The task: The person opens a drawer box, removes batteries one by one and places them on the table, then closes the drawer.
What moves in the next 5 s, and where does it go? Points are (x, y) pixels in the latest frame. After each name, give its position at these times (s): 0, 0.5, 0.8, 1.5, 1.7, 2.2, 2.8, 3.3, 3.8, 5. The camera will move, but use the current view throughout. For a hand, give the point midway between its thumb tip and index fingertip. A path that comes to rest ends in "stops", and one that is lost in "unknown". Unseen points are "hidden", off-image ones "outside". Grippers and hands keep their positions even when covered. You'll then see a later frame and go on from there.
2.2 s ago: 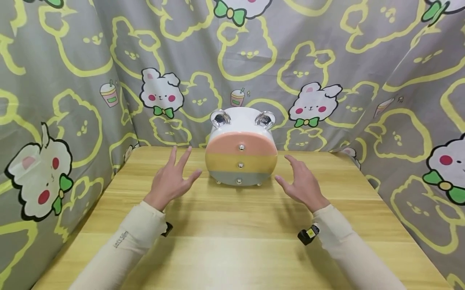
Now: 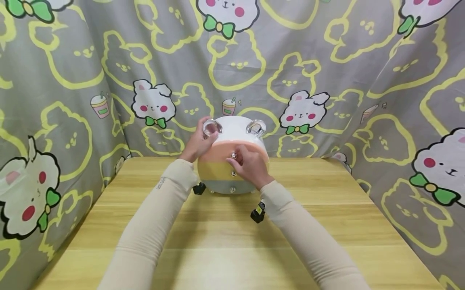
pink drawer with silver knob: (232, 151) (232, 152) (232, 152) (233, 154) (233, 155) (234, 156) (234, 158) (235, 161) (235, 164) (235, 171)
right hand: (231, 157) (232, 155) (232, 156) (234, 159) (234, 160) (235, 161) (235, 162) (236, 166) (237, 170) (237, 182)

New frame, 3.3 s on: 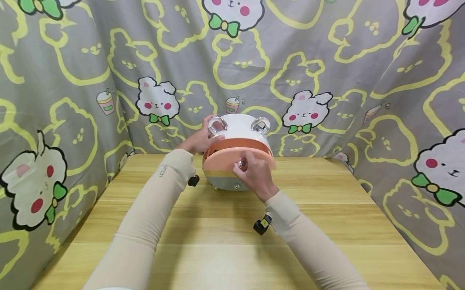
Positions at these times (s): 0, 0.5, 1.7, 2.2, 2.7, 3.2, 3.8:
pink drawer with silver knob: (239, 159) (239, 162) (239, 168) (239, 171) stops
right hand: (240, 164) (241, 168) (241, 179) (240, 182) (238, 182) (238, 181) (240, 169)

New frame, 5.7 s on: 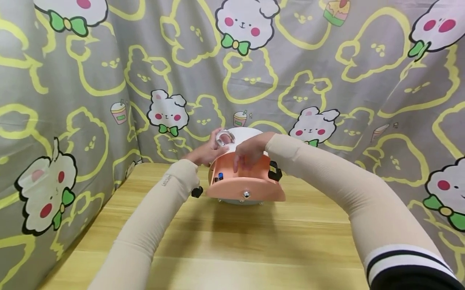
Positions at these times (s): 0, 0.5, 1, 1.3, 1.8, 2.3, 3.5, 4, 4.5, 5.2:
black and gold battery: (216, 180) (216, 180) (216, 180) (216, 180) (216, 180) hidden (239, 171) (241, 167) (245, 165) (250, 162)
right hand: (242, 171) (231, 174) (231, 180) (235, 182) (234, 183) (225, 183) (242, 182) (243, 174) (247, 169) (249, 168)

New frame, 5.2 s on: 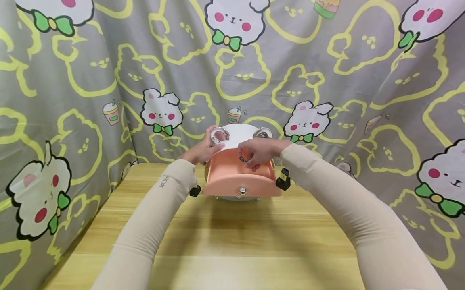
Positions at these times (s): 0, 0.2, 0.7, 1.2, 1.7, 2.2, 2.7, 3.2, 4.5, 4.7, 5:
black and gold battery: (243, 159) (246, 159) (258, 156) (271, 155) (282, 159) (288, 166) (292, 173) (295, 184) (302, 201) stops
right hand: (243, 164) (246, 163) (258, 161) (270, 159) (282, 164) (288, 170) (292, 176) (293, 187) (301, 207) stops

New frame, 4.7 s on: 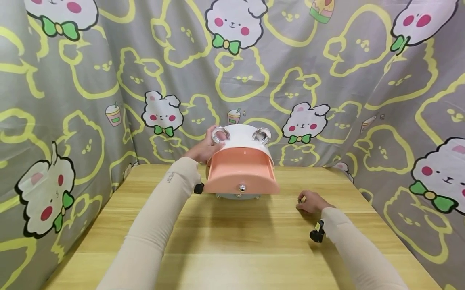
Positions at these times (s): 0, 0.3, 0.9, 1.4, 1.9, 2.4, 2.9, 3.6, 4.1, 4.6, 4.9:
right hand: (299, 206) (299, 206) (299, 206) (297, 199) (287, 184) (281, 173) (276, 169) (267, 164) (263, 166) (258, 171) (253, 174)

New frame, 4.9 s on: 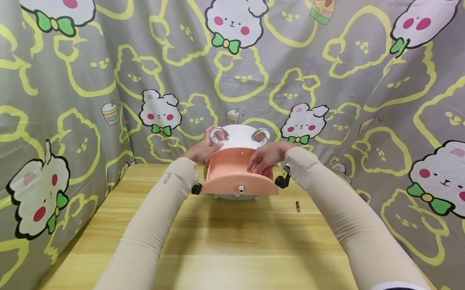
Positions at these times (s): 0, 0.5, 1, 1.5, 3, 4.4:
right hand: (252, 175) (244, 177) (247, 183) (256, 188) (228, 186) (262, 183)

